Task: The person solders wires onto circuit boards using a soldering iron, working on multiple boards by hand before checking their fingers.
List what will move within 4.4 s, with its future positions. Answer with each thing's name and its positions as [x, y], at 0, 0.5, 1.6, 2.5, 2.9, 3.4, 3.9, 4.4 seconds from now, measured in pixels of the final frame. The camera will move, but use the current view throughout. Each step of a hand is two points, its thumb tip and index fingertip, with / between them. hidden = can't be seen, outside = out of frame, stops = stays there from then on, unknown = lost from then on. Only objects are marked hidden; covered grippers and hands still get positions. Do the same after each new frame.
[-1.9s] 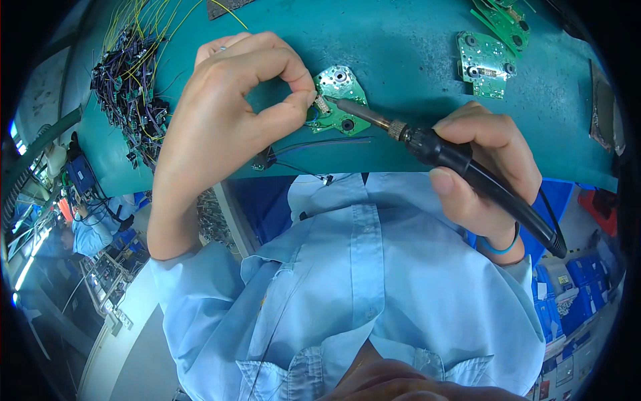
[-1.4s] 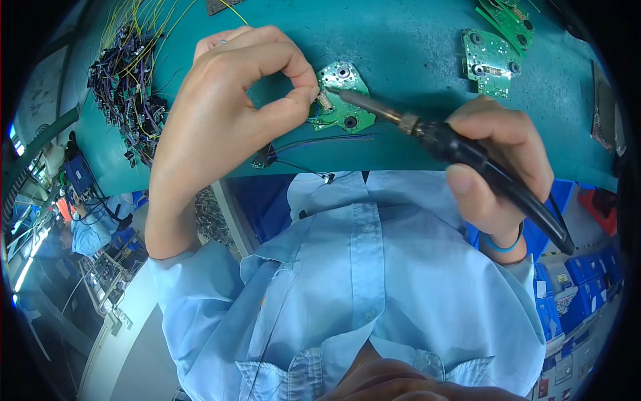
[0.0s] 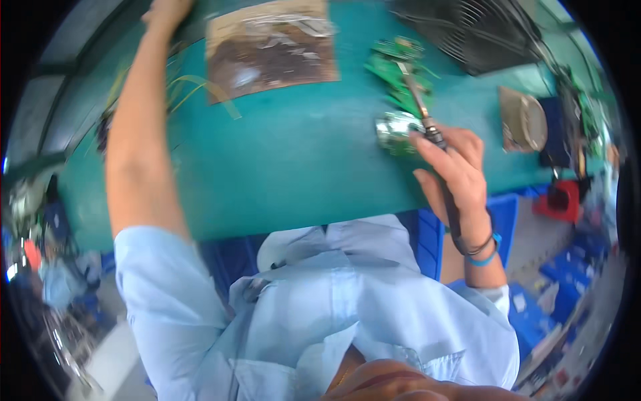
black soldering iron: [434, 138] [373, 163] [343, 102] [344, 127] [365, 117] [341, 109] [365, 108] [356, 114]
green circuit board: [398, 132] [352, 174] [319, 114] [321, 142] [334, 147] stops
wire harness with black connector: hidden hidden [148, 75] [114, 109] [240, 122] [315, 145] [326, 142] [324, 150]
left hand: outside [152, 123]/[145, 112] [148, 98]/[140, 91] [128, 124]/[100, 122] [237, 145]/[208, 114] [317, 163]/[303, 127] [316, 161]/[306, 125] [324, 165]/[312, 130]
right hand: [415, 165]/[414, 136] [364, 184]/[345, 170] [336, 139]/[313, 108] [339, 164]/[317, 136] [337, 166]/[324, 126] [321, 158]/[294, 112] [330, 151]/[333, 89] [329, 154]/[317, 106]

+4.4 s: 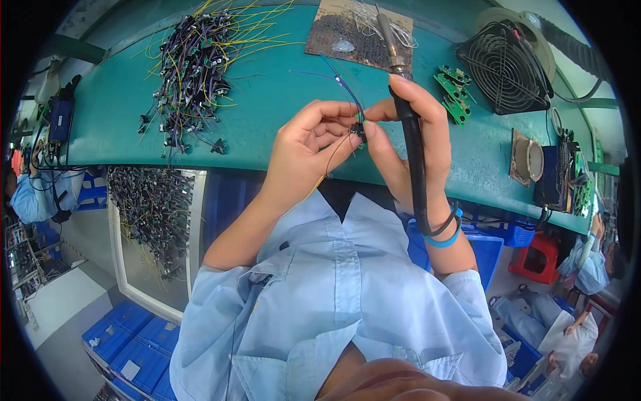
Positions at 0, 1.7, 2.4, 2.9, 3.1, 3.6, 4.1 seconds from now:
black soldering iron: [404, 100] [418, 122] [430, 108] [424, 105] [427, 107] [467, 102] [440, 128]
wire harness with black connector: [358, 129] [376, 158] [335, 155] [341, 152] [320, 133] [263, 85] [265, 58]
left hand: [348, 147]/[344, 113] [359, 126]/[357, 123] [365, 144]/[360, 144] [367, 147]/[364, 144] [367, 141]/[366, 140] [317, 35]/[310, 44] [309, 50]/[296, 54]
right hand: [362, 133]/[377, 81] [371, 148]/[401, 98] [378, 142]/[412, 79] [380, 138]/[408, 75] [382, 139]/[410, 75] [421, 119]/[453, 74] [403, 148]/[428, 109]

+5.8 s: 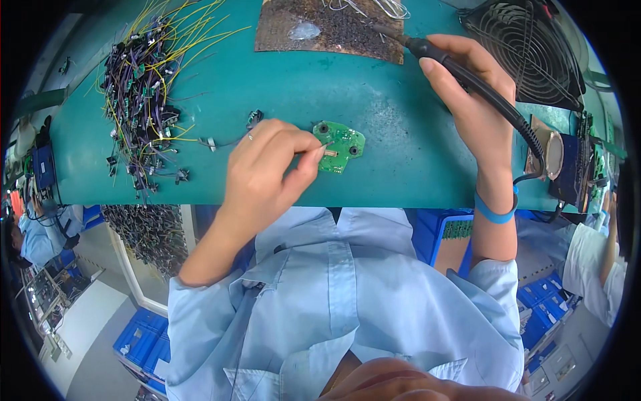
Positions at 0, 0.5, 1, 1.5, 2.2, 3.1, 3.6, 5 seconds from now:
black soldering iron: [438, 56] [450, 83] [406, 195] [403, 192] [378, 112] [423, 152] [412, 191] [361, 132]
green circuit board: [339, 146] [338, 135] stops
wire harness with black connector: [254, 119] [236, 117] [233, 128] [233, 126] [239, 112] [246, 114] [243, 117] hidden
left hand: [304, 155]/[303, 153] [298, 144]/[294, 141] [298, 156]/[295, 155] [299, 154]/[298, 155] [303, 147]/[303, 147] [307, 155]/[308, 155] [303, 155]/[304, 155] [295, 148]/[306, 141]
right hand: [417, 54]/[420, 33] [436, 99]/[442, 69] [395, 208]/[405, 183] [389, 206]/[399, 178] [352, 126]/[359, 73] [400, 180]/[412, 123] [397, 212]/[408, 177] [357, 147]/[361, 90]

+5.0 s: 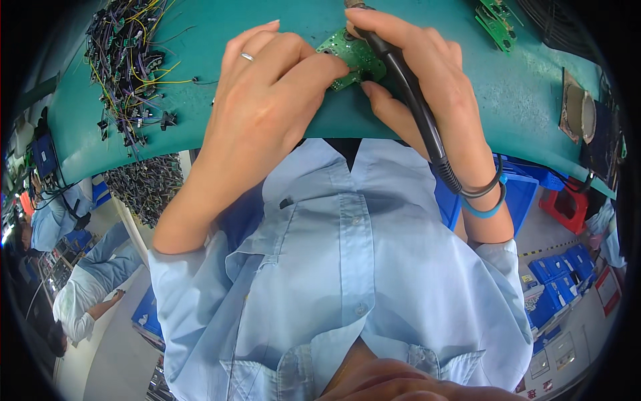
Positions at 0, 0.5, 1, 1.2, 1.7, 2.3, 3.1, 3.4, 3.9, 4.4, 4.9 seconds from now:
black soldering iron: [386, 52] [424, 58] [482, 141] [464, 149] [453, 147] [485, 74] [381, 42] [377, 45] [373, 42] [367, 44] [448, 50]
green circuit board: [354, 59] [359, 56] [360, 55] [359, 55] [363, 59] [362, 52] [354, 66] [356, 67] [344, 63] [343, 67] [348, 75]
wire harness with black connector: hidden [252, 45] [249, 41] [249, 42] [251, 44] [249, 40] [254, 44] [254, 41] [255, 35] [283, 64] [310, 95]
left hand: [302, 80]/[316, 72] [333, 76]/[356, 75] [339, 75]/[355, 74] [345, 72]/[357, 74] [354, 72]/[364, 72] [314, 78]/[337, 72] [317, 98]/[330, 96] [321, 111]/[327, 107] [316, 102]/[312, 100] [317, 109]/[314, 111] [309, 74]/[307, 74]
right hand: [381, 71]/[382, 4] [399, 83]/[404, 16] [475, 176]/[483, 129] [458, 177]/[471, 145] [441, 172]/[454, 141] [477, 106]/[480, 60] [359, 69]/[340, 2] [354, 66]/outside [329, 55]/outside [349, 62]/outside [412, 71]/[413, 21]

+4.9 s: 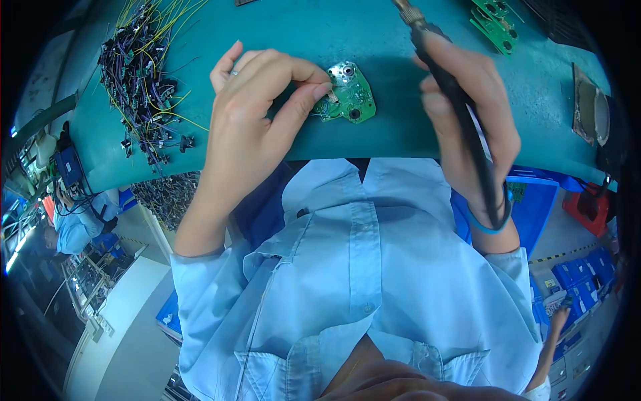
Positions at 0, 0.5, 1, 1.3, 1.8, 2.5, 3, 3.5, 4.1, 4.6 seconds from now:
black soldering iron: [437, 62] [474, 122] [438, 147] [430, 144] [457, 134] [503, 98] [492, 87] [497, 112] hidden hidden
wire harness with black connector: [312, 115] [301, 121] [267, 102] [266, 145] [263, 144] hidden hidden hidden hidden hidden
left hand: [310, 94]/[308, 95] [295, 95]/[288, 93] [287, 90]/[285, 90] [288, 87]/[286, 85] [290, 86]/[289, 77] [358, 248]/[390, 222] [352, 170]/[358, 164] unknown
right hand: [402, 88]/[400, 36] [465, 162]/[468, 100] [433, 180]/[451, 139] [421, 172]/[438, 136] [445, 165]/[468, 124] [485, 114]/[511, 97] [475, 102]/[501, 82] [483, 130]/[507, 112] unknown

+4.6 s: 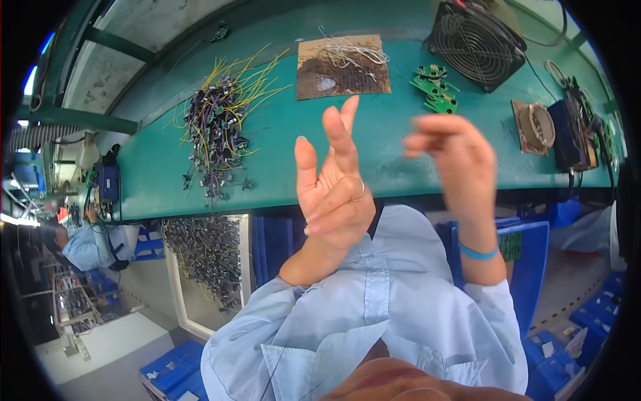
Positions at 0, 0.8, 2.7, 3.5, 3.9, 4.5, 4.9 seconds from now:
left hand: [295, 146]/[345, 101] [267, 153]/[313, 103] [269, 151]/[319, 110] [269, 149]/[299, 114] [270, 149]/[285, 122] [272, 150]/[319, 109] [276, 150]/[317, 109]
right hand: [445, 139]/[424, 110] [289, 156]/[270, 138] [297, 149]/[282, 142] [306, 150]/[296, 148] [308, 151]/[298, 147] [306, 161]/[291, 153] [307, 158]/[293, 160]

